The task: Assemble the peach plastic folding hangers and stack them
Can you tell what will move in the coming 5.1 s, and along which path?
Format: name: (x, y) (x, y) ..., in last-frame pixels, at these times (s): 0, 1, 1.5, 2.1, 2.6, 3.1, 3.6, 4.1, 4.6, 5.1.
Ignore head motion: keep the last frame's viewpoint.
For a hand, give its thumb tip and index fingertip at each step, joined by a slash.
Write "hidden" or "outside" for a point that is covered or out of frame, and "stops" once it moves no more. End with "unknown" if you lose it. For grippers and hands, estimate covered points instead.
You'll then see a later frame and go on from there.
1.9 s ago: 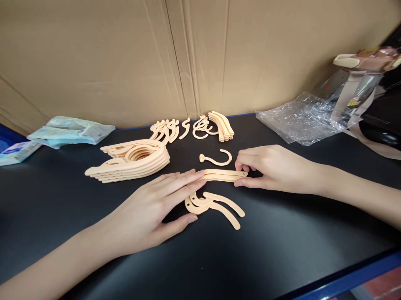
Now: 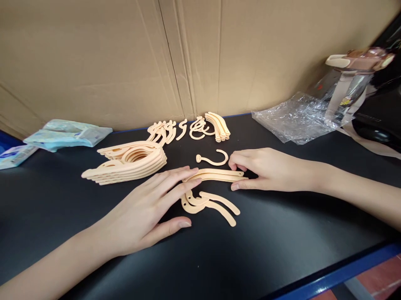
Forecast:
peach plastic hanger hook: (219, 163) (219, 163) (219, 163) (219, 163) (219, 163) (219, 163) (219, 163) (230, 161) (232, 161) (231, 165)
peach curved hanger arm: (216, 178) (215, 178) (221, 178) (225, 165) (225, 186) (231, 218) (186, 210) (178, 177) (188, 184) (188, 195)
peach notched hanger end piece: (212, 197) (231, 206) (241, 208) stops
peach notched hanger end piece: (208, 204) (225, 212) (234, 214) stops
left hand: (188, 214)/(202, 180) (203, 216)/(207, 203) (204, 204)/(206, 195) (204, 225)/(217, 197) (194, 209)/(209, 184) (211, 209)/(226, 184) (201, 191)/(199, 178) (192, 183)/(192, 176) (195, 191)/(196, 188) (193, 197)/(197, 198)
right hand: (230, 189)/(239, 176) (233, 185)/(226, 170) (241, 181)/(236, 174) (249, 169)/(248, 164) (255, 210)/(254, 226) (246, 268)/(232, 271) (237, 178)/(224, 175) (230, 163)/(228, 159) (232, 161)/(234, 165) (234, 163)/(230, 165)

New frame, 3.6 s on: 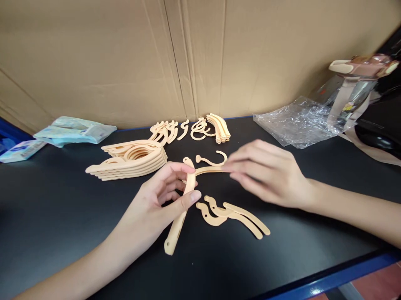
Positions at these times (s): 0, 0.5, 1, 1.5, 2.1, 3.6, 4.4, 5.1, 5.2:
peach plastic hanger hook: (219, 164) (229, 163) (231, 163) (229, 167) (224, 164) (223, 165) (205, 157) stops
peach curved hanger arm: (183, 208) (177, 176) (187, 184) (186, 195) (197, 198) (201, 201) (190, 196) (185, 191) (185, 191)
left hand: (198, 190)/(197, 178) (190, 183)/(190, 175) (192, 190)/(193, 188) (190, 197)/(194, 197) (197, 204)/(205, 203) (201, 206)/(211, 198) (198, 194)/(203, 180) (198, 188)/(203, 178) (199, 188)/(203, 179)
right hand: (233, 179)/(221, 176) (228, 164)/(227, 161) (231, 163)/(233, 167) (231, 165)/(228, 167) (226, 186)/(218, 188) (225, 191)/(219, 190) (221, 179)/(214, 166) (236, 175)/(226, 170) (231, 175)/(225, 170)

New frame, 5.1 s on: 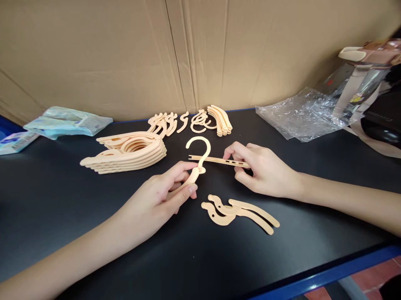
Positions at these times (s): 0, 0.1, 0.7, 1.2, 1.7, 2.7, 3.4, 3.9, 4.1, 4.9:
peach plastic hanger hook: (207, 148) (207, 148) (206, 145) (205, 150) (205, 147) (214, 152) (213, 150) (208, 148) (208, 148) (198, 139)
peach curved hanger arm: (185, 184) (186, 184) (184, 183) (187, 181) (174, 190) (171, 195) (170, 196) (168, 191) (169, 192) (185, 177)
peach curved hanger arm: (219, 161) (219, 162) (226, 167) (223, 164) (221, 168) (222, 174) (224, 177) (224, 175) (225, 176) (226, 161)
left hand: (199, 182)/(203, 172) (200, 182)/(203, 172) (199, 181)/(201, 170) (199, 180)/(197, 178) (195, 180)/(192, 184) (201, 186)/(201, 197) (200, 185)/(205, 186) (196, 180)/(203, 187) (194, 181)/(201, 190) (196, 180)/(200, 166)
right hand: (238, 168)/(228, 163) (233, 168)/(226, 163) (237, 155)/(236, 162) (227, 162)/(233, 163) (228, 164)/(229, 164) (225, 174)/(228, 167) (226, 176)/(231, 170) (226, 177)/(232, 169) (226, 178)/(232, 170) (228, 161)/(238, 161)

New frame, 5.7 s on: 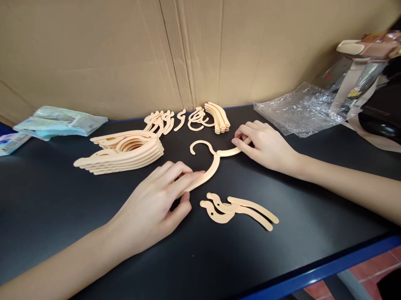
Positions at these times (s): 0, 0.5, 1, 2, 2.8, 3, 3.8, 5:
peach plastic hanger hook: (206, 143) (213, 151) (212, 151) (212, 151) (212, 150) (212, 151) (216, 157) (219, 144)
peach curved hanger arm: (200, 179) (209, 179) (206, 180) (206, 180) (204, 180) (203, 180) (212, 185) (211, 183)
peach curved hanger arm: (237, 150) (246, 156) (255, 138) (255, 139) (255, 139) (254, 139) (249, 141) (249, 138)
peach notched hanger end piece: (241, 203) (241, 203) (241, 203) (235, 205) (172, 174) (160, 171) (173, 169) (178, 184)
left hand: (187, 189)/(206, 178) (189, 185)/(206, 176) (193, 187)/(208, 179) (204, 207)/(213, 206) (169, 160)/(172, 170) (161, 155)/(168, 170) (179, 169)/(176, 174) (195, 183)/(176, 195)
right hand: (234, 140)/(238, 143) (236, 139)/(237, 142) (227, 175)/(225, 176) (225, 188)/(225, 180) (225, 182)/(222, 178) (226, 182)/(221, 178) (226, 185)/(232, 183) (226, 183)/(230, 184)

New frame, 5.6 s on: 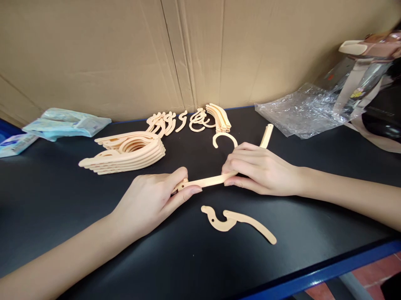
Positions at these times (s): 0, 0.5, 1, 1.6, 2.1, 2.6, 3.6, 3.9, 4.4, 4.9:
peach plastic hanger hook: (228, 135) (233, 132) (237, 129) (232, 140) (232, 141) (241, 130) (246, 126) (242, 132) (238, 138) (246, 129)
peach curved hanger arm: (265, 141) (279, 154) (280, 153) (277, 154) (274, 151) (277, 149) (279, 152) (278, 154) (275, 153) (278, 151)
peach notched hanger end piece: (177, 187) (177, 190) (176, 194) (176, 191) (176, 188) (179, 187) (180, 192) (181, 191) (183, 187) (183, 175)
left hand: (196, 186)/(176, 195) (200, 195)/(174, 196) (204, 196)/(174, 199) (201, 193)/(174, 195) (199, 189)/(186, 184) (201, 193)/(179, 193) (203, 194)/(178, 200) (203, 193)/(178, 199) (200, 189)/(184, 191) (189, 180)/(192, 179)

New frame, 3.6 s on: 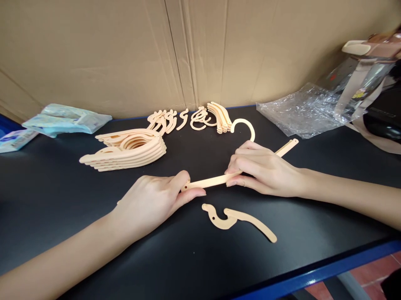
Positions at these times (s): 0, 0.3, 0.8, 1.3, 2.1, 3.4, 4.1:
peach plastic hanger hook: (248, 124) (244, 130) (240, 137) (248, 128) (251, 128) (242, 139) (240, 138)
peach curved hanger arm: (213, 182) (214, 181) (215, 180) (216, 174) (218, 175) (219, 181) (222, 188)
peach notched hanger end piece: (181, 189) (182, 189) (184, 185) (185, 173) (181, 179) (189, 187) (165, 167)
left hand: (204, 192)/(178, 198) (204, 191)/(179, 197) (201, 186)/(185, 189) (190, 177)/(193, 176) (192, 182)/(179, 192) (196, 192)/(197, 177) (188, 196)/(203, 196)
right hand: (228, 180)/(234, 182) (228, 180)/(232, 180) (228, 182)/(230, 180) (227, 179)/(233, 175) (230, 179)/(236, 176) (230, 186)/(236, 181) (232, 200)/(239, 183)

